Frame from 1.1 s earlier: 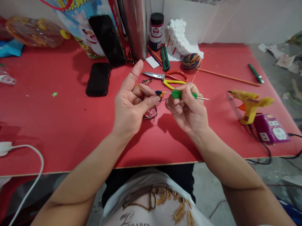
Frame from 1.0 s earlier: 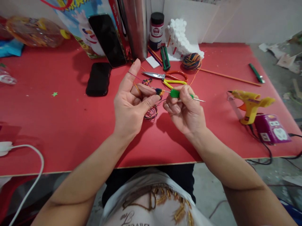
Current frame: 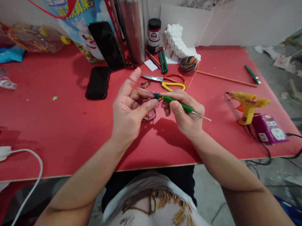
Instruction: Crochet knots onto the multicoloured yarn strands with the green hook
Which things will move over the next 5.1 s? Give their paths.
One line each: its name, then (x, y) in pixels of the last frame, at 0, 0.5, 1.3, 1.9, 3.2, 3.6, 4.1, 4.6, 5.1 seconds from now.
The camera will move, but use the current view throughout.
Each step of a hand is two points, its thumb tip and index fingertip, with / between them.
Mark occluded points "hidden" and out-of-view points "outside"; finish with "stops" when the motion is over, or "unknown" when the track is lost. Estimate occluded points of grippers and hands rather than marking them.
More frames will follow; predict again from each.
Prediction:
multicoloured crocheted yarn piece: (158, 97) (155, 97) (151, 96) (152, 94) (150, 94) (149, 94) (149, 93) (149, 95) (149, 96)
left hand: (160, 99)/(143, 73) (156, 96)/(141, 74) (150, 93)/(136, 71) (152, 95)/(137, 75) (150, 94)/(135, 71) (151, 93)/(134, 68) (151, 92)/(134, 70) (150, 93)/(133, 68) (149, 92)/(132, 68)
right hand: (170, 100)/(162, 96) (171, 97)/(163, 94) (174, 95)/(162, 95) (173, 96)/(163, 93) (175, 93)/(164, 94) (176, 93)/(164, 93) (176, 94)/(166, 94) (177, 94)/(167, 93) (179, 94)/(170, 95)

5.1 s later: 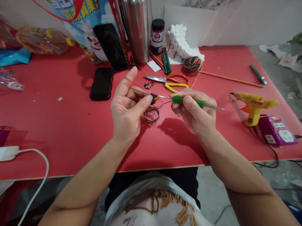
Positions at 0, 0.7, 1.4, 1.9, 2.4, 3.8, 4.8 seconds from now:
green crochet hook: (188, 102) (183, 100) (182, 99) (180, 101) (177, 100) (178, 101) (175, 102)
multicoloured crocheted yarn piece: (154, 97) (158, 100) (160, 95) (158, 97) (157, 96) (159, 101) (157, 100)
left hand: (155, 93)/(138, 69) (159, 95)/(143, 71) (164, 96)/(143, 70) (159, 94)/(142, 70) (160, 96)/(141, 72) (163, 101)/(148, 77) (164, 101)/(148, 77)
right hand: (185, 95)/(175, 96) (184, 91)/(170, 95) (189, 85)/(170, 94) (180, 92)/(167, 94) (178, 90)/(167, 95) (179, 93)/(173, 100) (173, 95)/(169, 98)

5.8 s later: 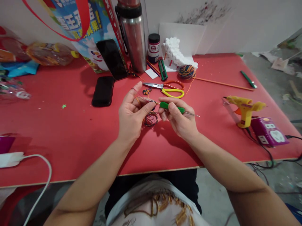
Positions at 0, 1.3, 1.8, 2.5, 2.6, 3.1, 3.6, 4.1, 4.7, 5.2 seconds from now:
green crochet hook: (172, 107) (171, 107) (170, 107) (169, 107) (167, 109) (166, 112) (170, 105) stops
right hand: (169, 104)/(160, 100) (168, 103)/(160, 101) (170, 104)/(164, 99) (166, 108)/(162, 101) (164, 110)/(160, 103) (164, 112)/(160, 104) (170, 102)/(165, 100) (167, 103)/(163, 100) (167, 103)/(161, 101) (168, 101)/(162, 100)

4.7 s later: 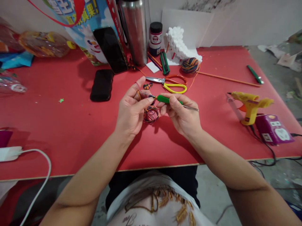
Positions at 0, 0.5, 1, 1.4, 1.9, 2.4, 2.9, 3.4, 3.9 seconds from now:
green crochet hook: (169, 102) (170, 100) (170, 102) (171, 100) (171, 99) (172, 99) (174, 97) (168, 102) (139, 80)
multicoloured crocheted yarn piece: (152, 99) (153, 98) (152, 99) (154, 97) (153, 97) (153, 96) (154, 94) (150, 95) (126, 83)
left hand: (153, 99)/(146, 79) (154, 99)/(147, 79) (153, 99)/(146, 80) (153, 98)/(145, 80) (154, 94)/(144, 80) (152, 96)/(146, 78) (145, 82)/(155, 88) (156, 92)/(151, 94) (122, 69)/(123, 73)
right hand: (170, 98)/(164, 96) (171, 95)/(164, 95) (169, 98)/(163, 96) (172, 95)/(165, 96) (172, 95)/(164, 96) (173, 94)/(165, 96) (176, 92)/(170, 95) (168, 103)/(161, 95) (162, 111)/(154, 95)

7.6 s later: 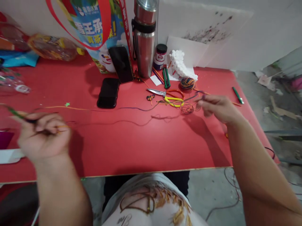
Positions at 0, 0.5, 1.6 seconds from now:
green crochet hook: hidden (89, 114) (113, 126)
multicoloured crocheted yarn piece: hidden (93, 123) (100, 117)
loose coil of multicoloured yarn: (188, 105) (171, 128) (159, 116)
right hand: (199, 104)/(195, 107) (182, 113)/(178, 115) (179, 111)/(180, 114)

